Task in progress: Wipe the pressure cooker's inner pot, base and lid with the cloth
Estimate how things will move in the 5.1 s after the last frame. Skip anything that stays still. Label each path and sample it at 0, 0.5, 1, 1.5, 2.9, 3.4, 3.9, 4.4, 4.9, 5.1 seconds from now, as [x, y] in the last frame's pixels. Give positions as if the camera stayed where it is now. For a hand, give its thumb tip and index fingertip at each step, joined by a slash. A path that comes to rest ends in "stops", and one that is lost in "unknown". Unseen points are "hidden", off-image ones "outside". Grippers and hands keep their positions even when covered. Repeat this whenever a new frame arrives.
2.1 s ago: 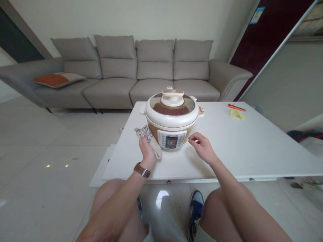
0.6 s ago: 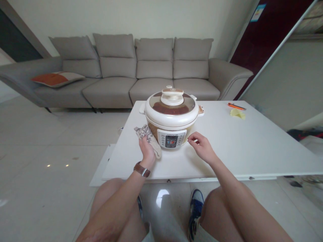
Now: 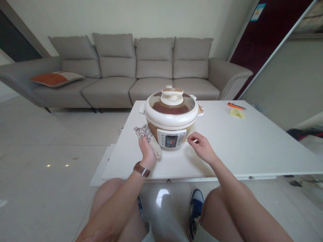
white and gold pressure cooker: [171, 118] [171, 118] [171, 118] [171, 118] [171, 118] [171, 119] [175, 118] [179, 120] [177, 113] [177, 115]
beige patterned cloth: [149, 139] [149, 139] [149, 139] [144, 131] [135, 119] [138, 120] [142, 126] [163, 144] [177, 140] [172, 143]
left hand: [146, 135]/[147, 134] [146, 135]/[147, 134] [146, 135]/[147, 133] [141, 128]/[141, 124] [130, 115]/[122, 112] [136, 112]/[138, 110] [140, 120]/[141, 116] [157, 138]/[155, 131] [174, 139]/[168, 130] [166, 139]/[164, 130]
right hand: [189, 140]/[188, 143] [189, 141]/[188, 143] [188, 141]/[188, 144] [189, 141]/[189, 144] [199, 129]/[201, 121] [207, 121]/[205, 117] [216, 112]/[211, 109] [212, 93]/[206, 97] [193, 78]/[188, 84] [203, 80]/[196, 84]

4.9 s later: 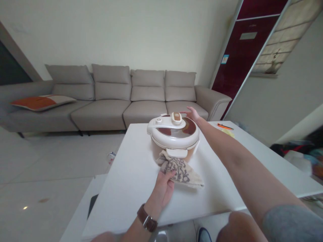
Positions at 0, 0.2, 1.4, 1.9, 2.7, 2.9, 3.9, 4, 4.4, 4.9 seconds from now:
beige patterned cloth: [180, 171] [175, 175] hidden [153, 119] [157, 122] [153, 123] [156, 129] [161, 134] [167, 138] [158, 138]
left hand: [176, 171]/[169, 159] [167, 171]/[164, 159] unknown
right hand: [187, 106]/[182, 111] [196, 107]/[190, 111] [201, 154]/[199, 154] [207, 154]/[205, 156] [201, 156]/[199, 156] [198, 155]/[196, 156] [204, 163]/[203, 165] [205, 164]/[205, 166] [206, 164]/[205, 166] [208, 165]/[207, 168]

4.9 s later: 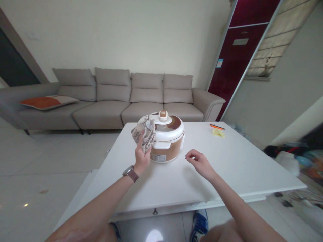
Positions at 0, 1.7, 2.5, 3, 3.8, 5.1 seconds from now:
beige patterned cloth: [144, 133] [141, 150] [141, 143] [144, 149] [159, 158] [166, 180]
left hand: [150, 144]/[146, 133] [139, 143]/[142, 144] [148, 146]/[148, 142] [152, 155]/[153, 150] [167, 172]/[171, 160] [167, 164]/[170, 168]
right hand: [187, 158]/[187, 160] [183, 160]/[183, 162] [183, 160]/[181, 160] [173, 164]/[168, 147] [182, 156]/[181, 146] [181, 175]/[177, 174]

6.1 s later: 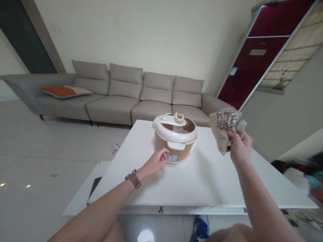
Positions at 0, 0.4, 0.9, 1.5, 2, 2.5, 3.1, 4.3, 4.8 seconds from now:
beige patterned cloth: [227, 127] [187, 126] [187, 120] [188, 122] [189, 124] [195, 115] [183, 117] [190, 137] [191, 150]
left hand: [168, 160]/[171, 156] [169, 169]/[175, 161] [167, 171]/[174, 164] [170, 174]/[176, 167] [170, 179]/[177, 174] [171, 183]/[177, 180] [170, 186]/[177, 182] [169, 188]/[174, 189] [169, 189]/[173, 189]
right hand: [228, 132]/[225, 134] [178, 136]/[179, 126] [191, 125]/[191, 125] [185, 130]/[184, 130] [188, 129]/[187, 126] [195, 118]/[192, 116] [182, 126]/[176, 115] [193, 155]/[187, 144] [197, 168]/[185, 156]

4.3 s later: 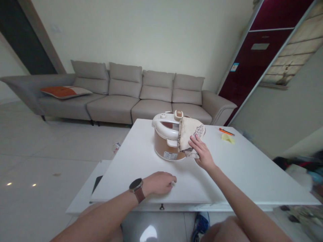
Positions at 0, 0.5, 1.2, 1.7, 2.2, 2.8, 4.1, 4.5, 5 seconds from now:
beige patterned cloth: [191, 135] [192, 148] [190, 155] [200, 145] [198, 144] hidden [191, 157] [185, 160] [197, 151]
right hand: [194, 153]/[188, 142] [198, 166]/[186, 154] [193, 153]/[191, 154] [200, 144]/[198, 143] [199, 145]/[197, 141] unknown

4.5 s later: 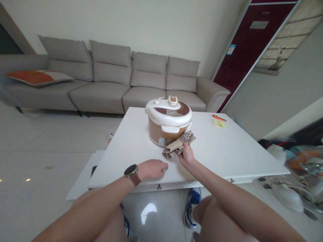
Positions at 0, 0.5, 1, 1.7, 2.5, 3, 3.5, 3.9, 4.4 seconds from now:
beige patterned cloth: [179, 145] [191, 135] [193, 134] [192, 131] [186, 137] [193, 132] [186, 138] [180, 144] [193, 127]
right hand: [183, 140]/[182, 140] [196, 133]/[194, 131] [196, 132]/[194, 130] [196, 130]/[192, 129] [189, 135]/[187, 136] [195, 132]/[193, 130] unknown

